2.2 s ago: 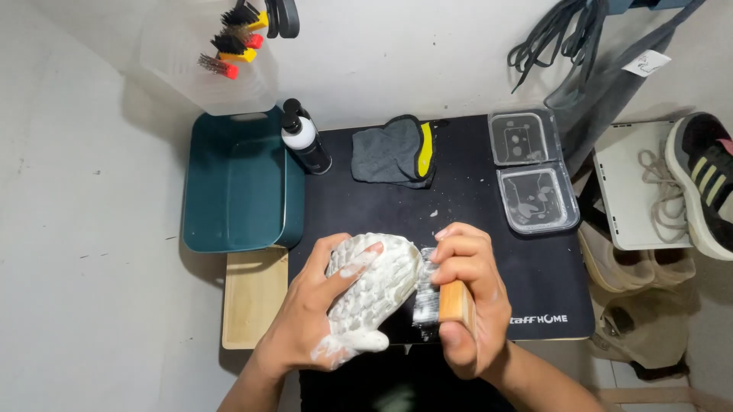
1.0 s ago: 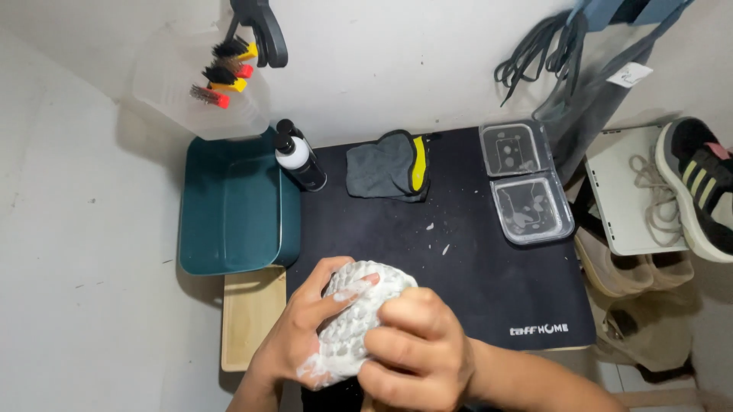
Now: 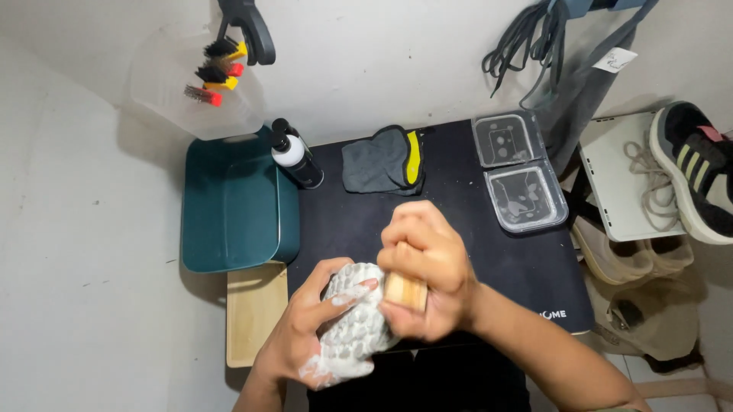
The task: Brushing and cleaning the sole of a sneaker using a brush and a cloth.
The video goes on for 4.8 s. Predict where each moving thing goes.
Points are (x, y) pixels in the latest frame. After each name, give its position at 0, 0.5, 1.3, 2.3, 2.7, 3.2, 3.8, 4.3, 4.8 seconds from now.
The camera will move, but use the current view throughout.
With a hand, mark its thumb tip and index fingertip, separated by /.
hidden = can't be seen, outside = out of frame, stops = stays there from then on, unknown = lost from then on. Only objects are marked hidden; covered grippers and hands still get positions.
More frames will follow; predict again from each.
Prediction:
striped sneaker with soapy gray sole: (359, 315) (359, 319) (357, 316) (357, 333) (359, 325) (353, 326) (355, 324) (357, 325) (371, 330)
wooden scrub brush: (405, 286) (419, 313) (416, 291) (410, 303) (413, 282) (416, 304) (375, 400) (417, 339) (418, 271)
left hand: (357, 373)/(370, 289) (364, 375)/(370, 290) (364, 373)/(366, 288) (334, 396)/(347, 318) (359, 386)/(368, 298) (352, 390)/(354, 298) (351, 367)/(371, 294) (368, 372)/(365, 299) (369, 377)/(373, 305)
right hand: (381, 307)/(383, 268) (396, 337)/(393, 292) (392, 308)/(394, 276) (389, 320)/(387, 286) (391, 297)/(390, 270) (399, 322)/(397, 287) (370, 387)/(381, 364) (395, 356)/(397, 312) (406, 274)/(402, 264)

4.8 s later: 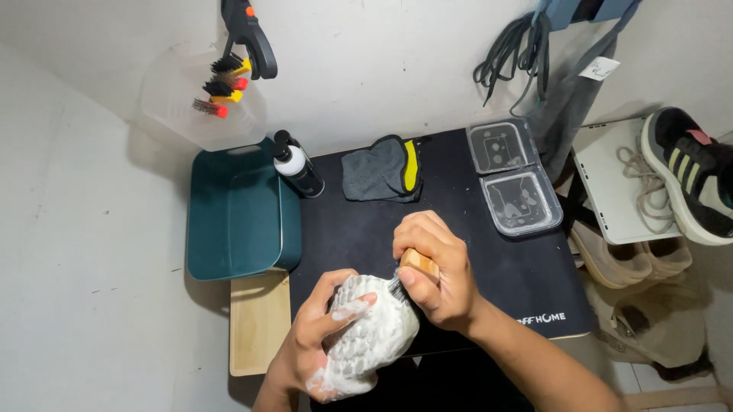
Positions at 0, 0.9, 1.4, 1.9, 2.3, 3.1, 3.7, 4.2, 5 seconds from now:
striped sneaker with soapy gray sole: (371, 327) (355, 323) (363, 323) (359, 307) (364, 309) (368, 320) (359, 320) (352, 319) (346, 325)
wooden scrub brush: (415, 268) (423, 382) (481, 342) (441, 292) (441, 309) (424, 396) (411, 377) outside (394, 365)
left hand: (370, 373)/(373, 302) (359, 343)/(360, 321) (369, 350)/(367, 322) (389, 345)/(385, 302) (391, 350)/(392, 300) (373, 361)/(385, 292) (356, 366)/(367, 292) (348, 366)/(366, 291) (351, 371)/(358, 295)
right hand: (403, 270)/(400, 262) (405, 399)/(387, 366) (502, 371)/(465, 330) (438, 293)/(433, 274) (437, 321)/(432, 291) (409, 397)/(410, 356) (397, 403)/(396, 342) (360, 406)/(364, 376) (374, 393)/(382, 333)

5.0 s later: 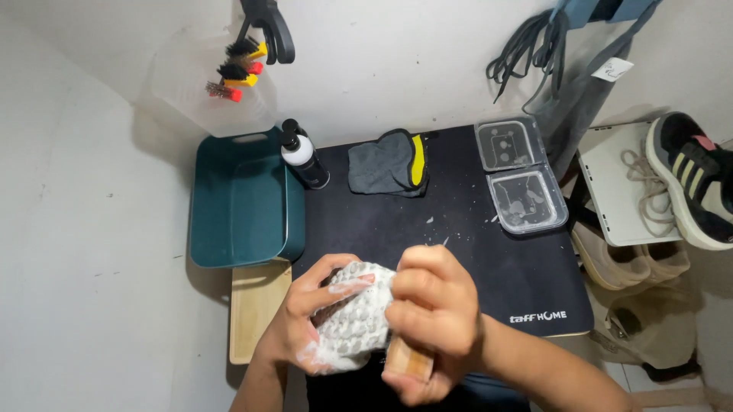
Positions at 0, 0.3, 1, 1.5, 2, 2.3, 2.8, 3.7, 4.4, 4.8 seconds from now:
striped sneaker with soapy gray sole: (357, 314) (368, 315) (368, 319) (367, 319) (362, 325) (359, 317) (361, 329) (364, 320) (363, 328) (369, 304)
wooden scrub brush: (410, 353) (420, 277) (425, 293) (421, 265) (424, 303) (404, 359) (413, 330) (385, 386) (417, 324) (354, 396)
left hand: (361, 359)/(370, 285) (353, 364)/(373, 290) (366, 368)/(374, 293) (365, 367)/(369, 292) (355, 370)/(365, 296) (364, 364)/(367, 289) (365, 374)/(377, 301) (366, 354)/(369, 290) (375, 362)/(370, 296) (347, 321)/(355, 280)
right hand: (392, 379)/(397, 321) (399, 291)/(399, 262) (407, 307)/(403, 273) (405, 267)/(403, 253) (406, 319)/(408, 278) (381, 375)/(397, 325) (392, 344)/(399, 299) (376, 406)/(387, 345) (392, 335)/(403, 299) (336, 389)/(355, 356)

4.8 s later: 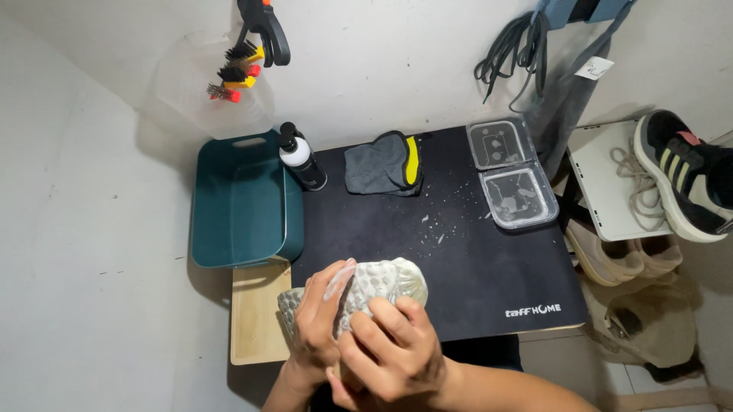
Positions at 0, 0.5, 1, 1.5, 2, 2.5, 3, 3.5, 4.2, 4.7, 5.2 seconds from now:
striped sneaker with soapy gray sole: (364, 293) (363, 295) (366, 297) (367, 315) (381, 325) (386, 322) (382, 320) (378, 327) (385, 355) (382, 382) outside
wooden scrub brush: (349, 375) (362, 359) (375, 351) (449, 366) (454, 367) (448, 359) (446, 354) (480, 348) (478, 317) (461, 345) (483, 378)
left hand: (343, 309)/(351, 271) (360, 304)/(343, 276) (366, 322)/(351, 291) (367, 374)/(322, 299) (360, 371)/(340, 305) (360, 363)/(344, 295) (351, 357)/(357, 289) (350, 371)/(350, 301) (366, 402)/(343, 321) outside/(350, 350) outside/(362, 355)
right hand: (332, 368)/(351, 339) (348, 360)/(366, 328) (361, 359)/(378, 325) (425, 382)/(440, 321) (428, 380)/(422, 310) (425, 381)/(423, 302) (430, 373)/(427, 298) (484, 385)/(519, 301) (498, 310)/(463, 286) (460, 337)/(441, 313) (523, 375)/(486, 379)

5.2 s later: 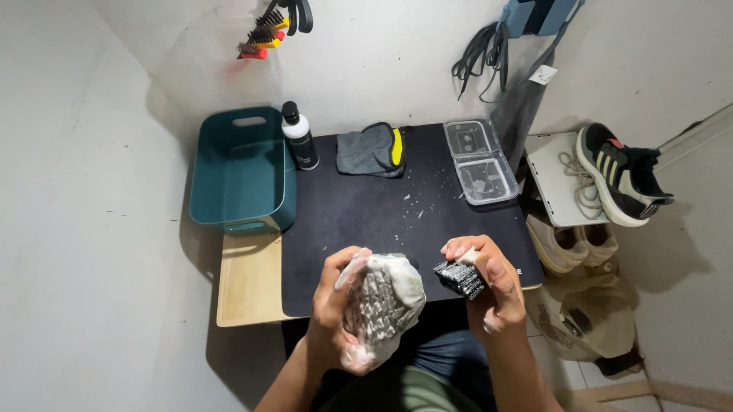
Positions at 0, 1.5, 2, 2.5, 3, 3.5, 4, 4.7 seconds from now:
striped sneaker with soapy gray sole: (384, 303) (371, 177) (372, 175) (371, 168) (382, 186) (382, 191) (380, 202) (381, 208)
wooden scrub brush: (463, 275) (391, 181) (409, 162) (400, 178) (421, 134) (410, 164) (432, 222) (437, 219)
left hand: (393, 340)/(365, 257) (377, 207)/(388, 158) (371, 208)/(384, 157) (379, 203)/(383, 147) (388, 224)/(395, 163) (381, 217)/(393, 177) (391, 241)/(394, 179) (383, 246)/(392, 194)
right hand: (494, 264)/(465, 278) (393, 162)/(392, 177) (406, 136)/(403, 164) (387, 175)/(394, 164) (403, 130)/(405, 131) (399, 156)/(400, 171) (406, 234)/(396, 193) (422, 235)/(415, 190)

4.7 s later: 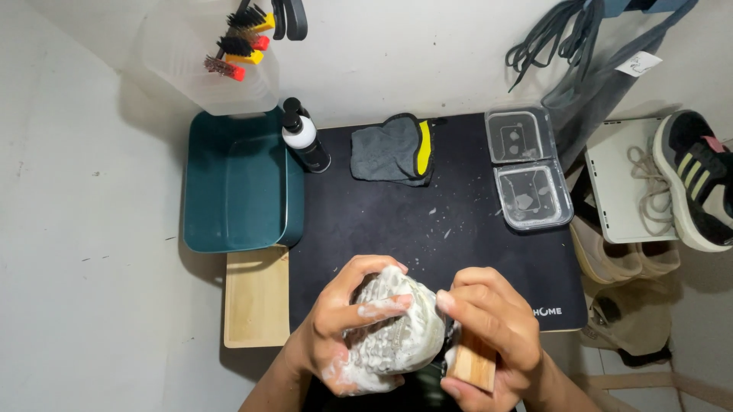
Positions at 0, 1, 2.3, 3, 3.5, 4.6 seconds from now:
striped sneaker with soapy gray sole: (395, 325) (424, 287) (373, 288) (368, 275) (376, 278) (385, 273)
wooden scrub brush: (471, 355) (509, 315) (439, 265) (369, 333) (354, 378) (364, 371)
left hand: (396, 385)/(411, 306) (387, 344)/(375, 269) (358, 335)/(326, 286) (354, 338)/(319, 287) (336, 321)/(345, 296) (353, 312)/(347, 287)
right hand: (448, 377)/(443, 299) (500, 332)/(498, 269) (426, 260)/(443, 252) (350, 339)/(371, 309) (333, 392)/(356, 353) (350, 390)/(361, 343)

